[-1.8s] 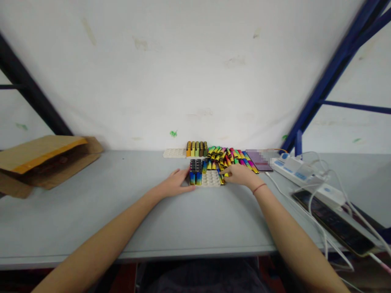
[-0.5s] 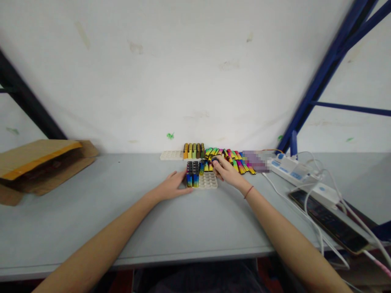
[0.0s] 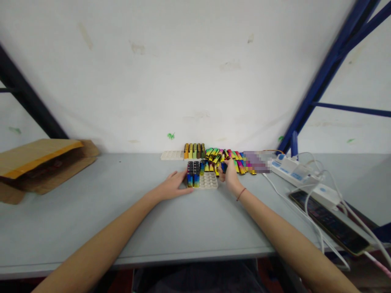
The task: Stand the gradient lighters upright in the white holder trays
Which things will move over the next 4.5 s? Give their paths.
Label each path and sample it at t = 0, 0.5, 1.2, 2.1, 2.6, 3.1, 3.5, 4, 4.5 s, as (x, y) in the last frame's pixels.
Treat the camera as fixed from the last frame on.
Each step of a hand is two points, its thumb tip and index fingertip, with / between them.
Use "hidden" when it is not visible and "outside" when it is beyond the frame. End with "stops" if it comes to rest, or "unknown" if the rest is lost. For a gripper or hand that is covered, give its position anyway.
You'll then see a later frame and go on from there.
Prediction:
blue-yellow gradient lighter: (224, 168) (224, 168) hidden (202, 169) stops
white-yellow gradient lighter: hidden hidden hidden hidden (223, 172) (224, 174) (224, 165) (216, 159) (220, 159)

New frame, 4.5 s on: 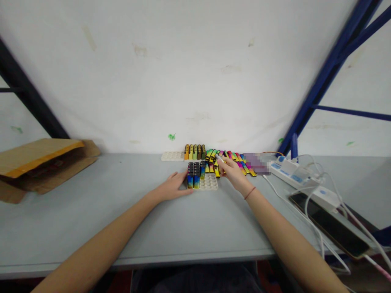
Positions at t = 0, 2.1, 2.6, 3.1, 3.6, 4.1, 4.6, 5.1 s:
white-yellow gradient lighter: (221, 160) (219, 162) (206, 174) (202, 175) stops
green-yellow gradient lighter: hidden hidden (239, 182) (239, 182) (232, 178) (225, 165) (227, 164) (229, 165)
right hand: (217, 161)/(219, 164) (218, 159)/(217, 161) (207, 172)/(205, 167) (210, 172)/(202, 168) (241, 184)/(240, 181) (225, 166)/(225, 163) (226, 153)/(222, 163) (230, 159)/(228, 167)

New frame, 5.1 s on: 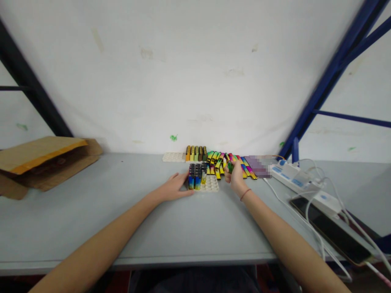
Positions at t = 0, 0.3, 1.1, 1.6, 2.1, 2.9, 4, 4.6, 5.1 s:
green-yellow gradient lighter: (230, 168) (230, 168) (229, 169) (207, 178) (204, 178) stops
white-yellow gradient lighter: hidden hidden hidden hidden hidden (220, 173) (226, 168) (227, 169) (229, 169)
right hand: (231, 161)/(229, 169) (230, 160)/(229, 169) (231, 159)/(227, 169) (209, 173)/(209, 170) (211, 171)/(210, 169) (219, 176)/(222, 177) (227, 158)/(224, 172) (229, 162)/(227, 172) (233, 161)/(232, 171)

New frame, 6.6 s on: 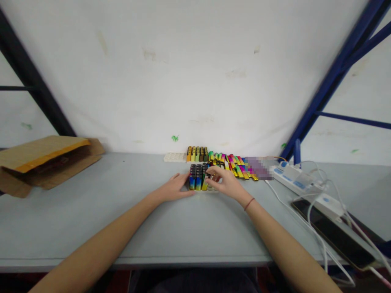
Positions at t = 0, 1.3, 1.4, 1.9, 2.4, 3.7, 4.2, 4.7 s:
magenta-yellow gradient lighter: hidden hidden hidden hidden (241, 169) (227, 173) stops
right hand: (207, 181)/(206, 176) (230, 164)/(227, 164) (236, 164)/(235, 166) (244, 172)/(242, 172) (241, 171)/(240, 169) (229, 165)/(226, 174) (227, 167)/(225, 175) (231, 164)/(227, 174)

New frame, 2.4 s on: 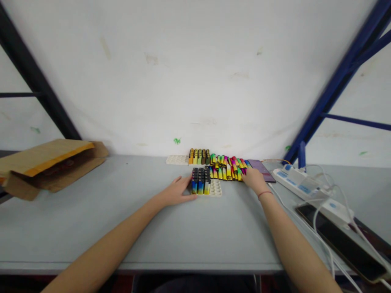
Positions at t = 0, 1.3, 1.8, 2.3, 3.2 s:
magenta-yellow gradient lighter: (244, 172) (230, 176) (229, 176) (232, 177) (213, 175)
right hand: (244, 174)/(243, 172) (232, 169)/(229, 178) (230, 170)/(228, 179) (234, 168)/(230, 178) (215, 176)/(211, 169)

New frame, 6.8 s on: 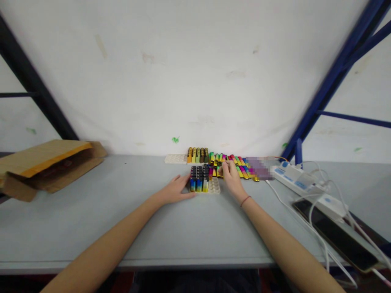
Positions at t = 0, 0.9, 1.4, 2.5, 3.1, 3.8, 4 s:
white holder tray with lighters: (205, 186) (205, 186) (205, 186) (191, 188) (190, 186) (195, 177) (195, 177)
white-yellow gradient lighter: (206, 185) (206, 185) (206, 185) (190, 187) (190, 185) (195, 176) (195, 176)
green-yellow gradient lighter: (224, 166) (212, 176) (211, 175) (198, 177) (197, 175) (201, 168) (201, 169)
bunch of gradient lighters: (218, 171) (218, 171) (218, 171) (213, 172) (215, 180) (218, 187) (219, 189)
left hand: (195, 195)/(195, 177) (195, 194)/(195, 178) (195, 194)/(195, 177) (179, 196)/(185, 175) (178, 194)/(182, 175) (187, 185)/(185, 171) (187, 185)/(185, 172)
right hand: (223, 163)/(221, 166) (215, 172)/(212, 173) (223, 169)/(214, 166) (208, 181)/(205, 177) (209, 188)/(205, 181) unknown

